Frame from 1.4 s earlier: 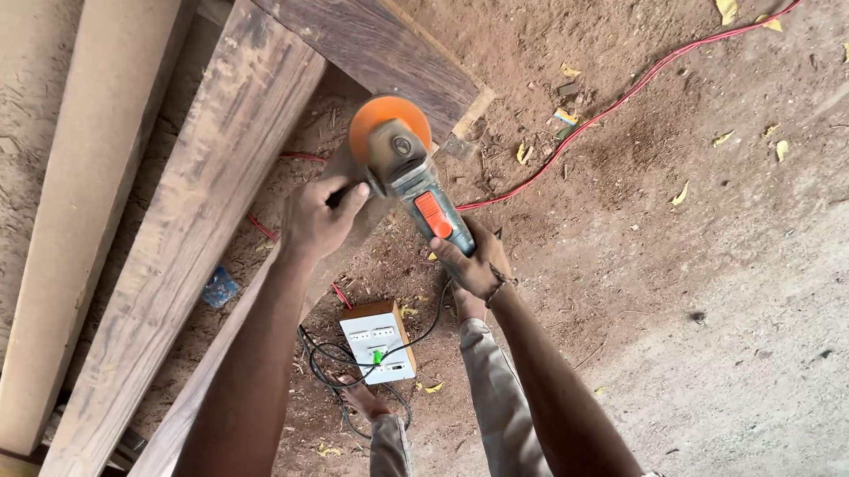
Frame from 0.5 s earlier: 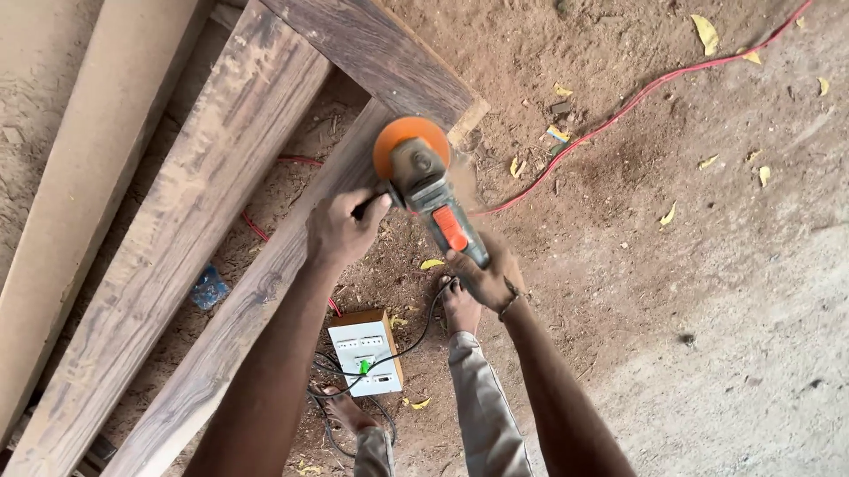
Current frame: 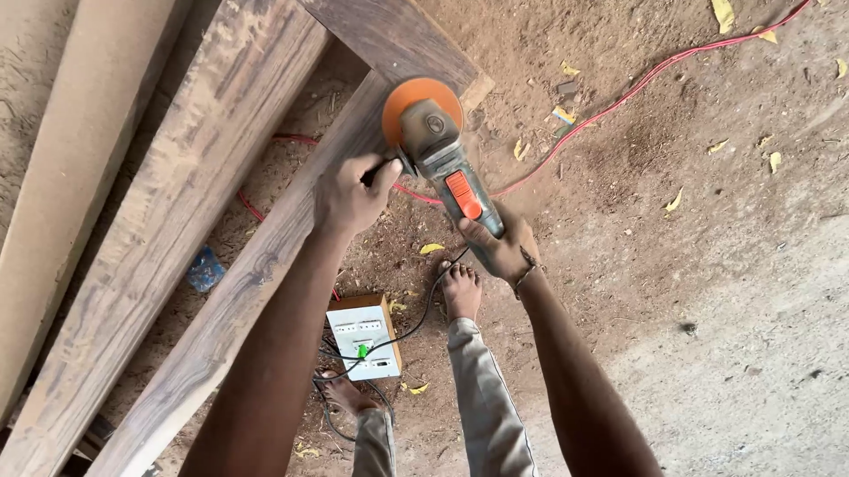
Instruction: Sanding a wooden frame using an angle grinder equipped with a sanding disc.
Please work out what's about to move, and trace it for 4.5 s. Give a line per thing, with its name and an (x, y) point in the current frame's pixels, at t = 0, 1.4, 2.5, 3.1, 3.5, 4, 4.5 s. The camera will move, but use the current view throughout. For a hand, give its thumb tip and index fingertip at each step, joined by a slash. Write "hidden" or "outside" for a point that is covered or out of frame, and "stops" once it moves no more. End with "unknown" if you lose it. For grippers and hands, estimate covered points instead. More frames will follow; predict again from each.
angle grinder with orange sanding disc: (443, 163) (416, 208) (360, 325) (344, 359) (428, 272) (369, 347) (324, 386)
left hand: (395, 167)/(378, 163) (376, 215)/(366, 217) (320, 343)/(323, 345) (311, 382)/(318, 382) (383, 290)/(384, 297) (331, 365)/(337, 364) (290, 407)/(298, 410)
right hand: (461, 227)/(478, 210) (438, 267)/(455, 238) (386, 369)/(411, 348) (387, 390)/(407, 354) (463, 320)/(471, 301) (392, 391)/(410, 360) (349, 424)/(371, 398)

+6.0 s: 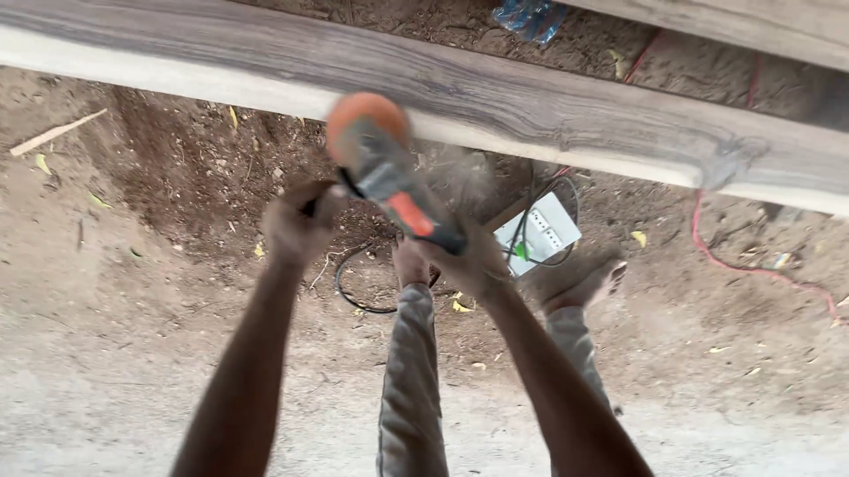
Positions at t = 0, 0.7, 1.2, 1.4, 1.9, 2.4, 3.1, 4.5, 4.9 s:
angle grinder with orange sanding disc: (387, 182) (515, 197) (477, 169) (585, 186) (692, 197) (574, 185) (719, 222) (696, 242) (787, 262)
left hand: (339, 187)/(337, 187) (469, 196)/(461, 200) (424, 173)/(419, 170) (539, 186)/(528, 192) (643, 191)/(629, 198) (534, 188)/(529, 186) (683, 225)/(671, 218) (666, 243)/(651, 242) (763, 252)/(743, 252)
right hand: (415, 250)/(441, 228) (526, 264)/(538, 251) (502, 241)/(522, 214) (598, 259)/(612, 247) (695, 270)/(701, 260) (590, 256)/(602, 233) (724, 293)/(740, 265) (714, 309)/(730, 274) (770, 321)/(767, 307)

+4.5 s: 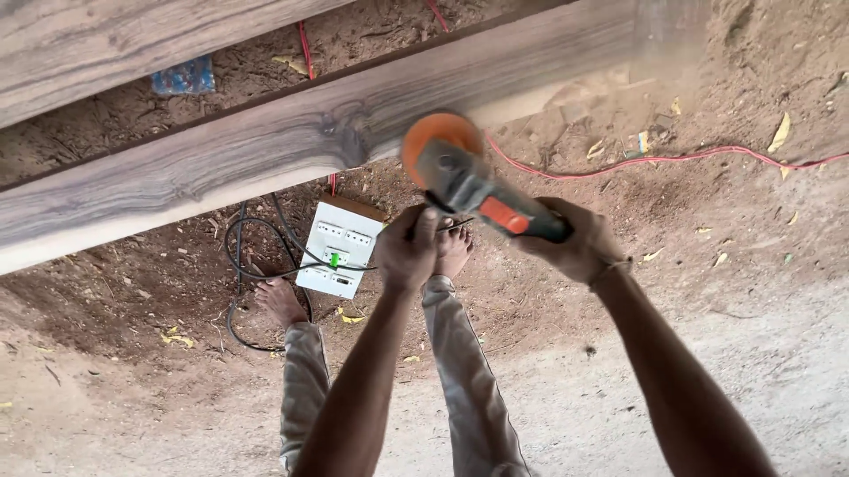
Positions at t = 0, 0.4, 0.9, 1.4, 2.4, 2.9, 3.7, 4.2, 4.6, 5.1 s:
angle grinder with orange sanding disc: (471, 192) (583, 166) (369, 161) (562, 118) outside outside outside outside outside outside
left hand: (431, 208)/(437, 209) (530, 173)/(529, 178) (327, 188)/(343, 192) (518, 128)/(507, 135) outside outside outside outside outside outside
right hand: (515, 247)/(532, 204) (606, 229)/(614, 211) (428, 218)/(443, 172) (588, 187)/(605, 160) (642, 73)/(638, 70) outside outside outside outside (545, 12)/(522, 19)

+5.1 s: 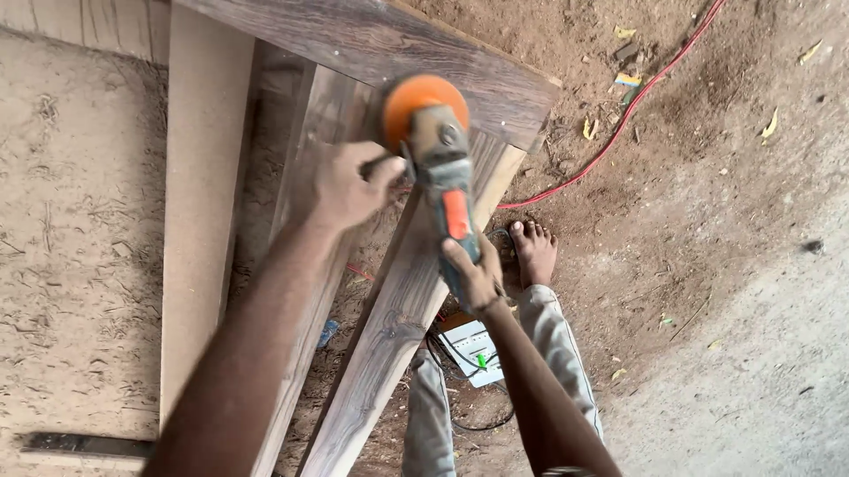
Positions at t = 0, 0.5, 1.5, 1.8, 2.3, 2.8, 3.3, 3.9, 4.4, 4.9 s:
angle grinder with orange sanding disc: (446, 175) (364, 143) (395, 151) (406, 149) (386, 194) (391, 192) (369, 255) (376, 125) (341, 234) (325, 320)
left hand: (402, 165)/(386, 172) (310, 136)/(299, 135) (341, 144)/(332, 143) (360, 146)/(352, 146) (338, 203)/(334, 199) (345, 196)/(335, 205) (327, 269)/(325, 268) (318, 141)/(312, 154) (298, 256)/(304, 271) (298, 344)/(307, 345)
right hand: (447, 245)/(451, 225) (380, 219)/(400, 199) (412, 226)/(427, 207) (423, 225)/(434, 209) (414, 261)/(433, 237) (417, 256)/(436, 232) (400, 318)/(422, 289) (408, 196)/(428, 177) (379, 293)/(403, 255) (367, 363)/(392, 337)

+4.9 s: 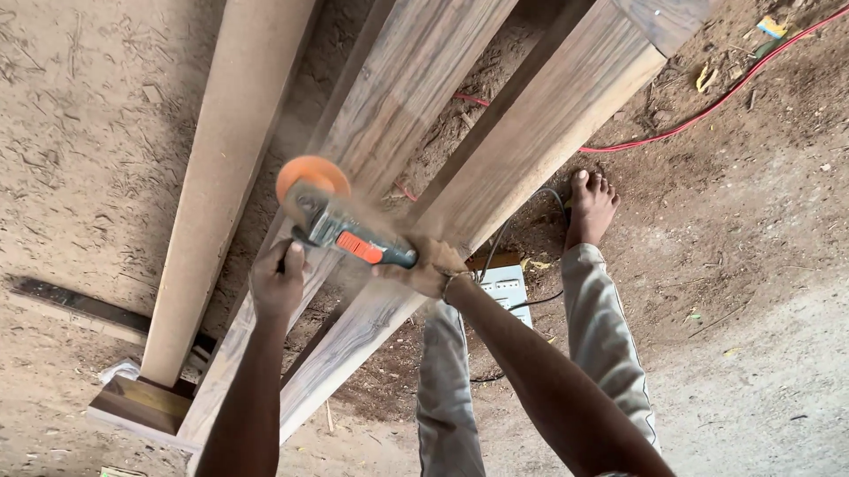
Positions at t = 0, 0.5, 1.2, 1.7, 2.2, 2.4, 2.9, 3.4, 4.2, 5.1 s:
angle grinder with orange sanding disc: (332, 228) (427, 97) (344, 252) (335, 255) (418, 108) (362, 170) (334, 241) (294, 308) (412, 151) (339, 275)
left hand: (298, 248)/(307, 252) (367, 110)/(357, 133) (308, 273)/(308, 266) (302, 283)/(308, 278) (368, 124)/(361, 153) (323, 195)/(319, 199) (295, 261)/(296, 263) (268, 335)/(274, 334) (362, 172)/(356, 186) (308, 296)/(310, 300)
right hand: (375, 278)/(400, 258) (457, 174)/(467, 156) (381, 300)/(398, 269) (393, 299)/(412, 256) (453, 179)/(474, 162) (403, 228)/(419, 211) (369, 288)/(387, 260) (329, 346)/(351, 321) (453, 212)/(473, 204) (377, 318)/(391, 296)

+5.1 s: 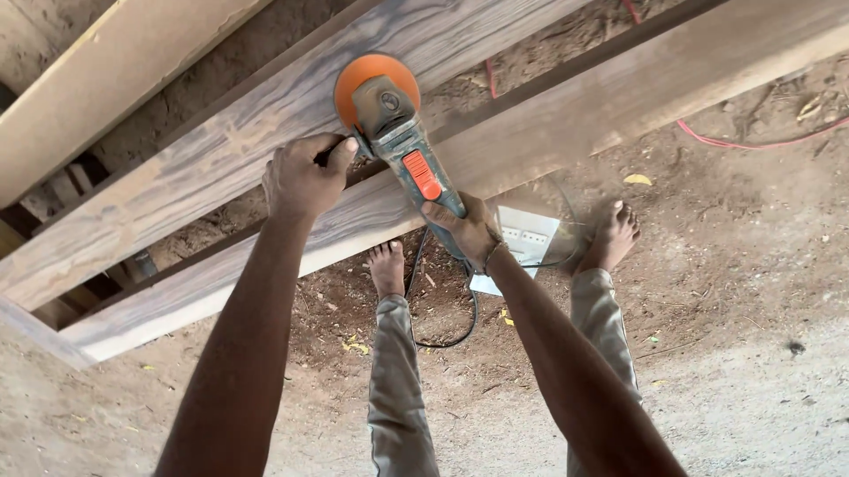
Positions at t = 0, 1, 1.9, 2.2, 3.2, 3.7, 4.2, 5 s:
angle grinder with orange sanding disc: (399, 140) (661, 16) (410, 169) (379, 189) (222, 276) (321, 216) (189, 260) (105, 295)
left hand: (357, 145)/(348, 155) outside/(579, 17) (367, 179)/(358, 187) (333, 203)/(331, 213) (204, 299)/(211, 297) (278, 249)/(291, 245) (172, 298)/(190, 293) (104, 324)/(115, 317)
right hand: (426, 208)/(429, 198) (643, 118)/(632, 127) (437, 231)/(445, 222) (411, 243)/(423, 240) (257, 318)/(281, 297) (376, 258)/(396, 242) (236, 277)/(256, 252) (132, 314)/(152, 282)

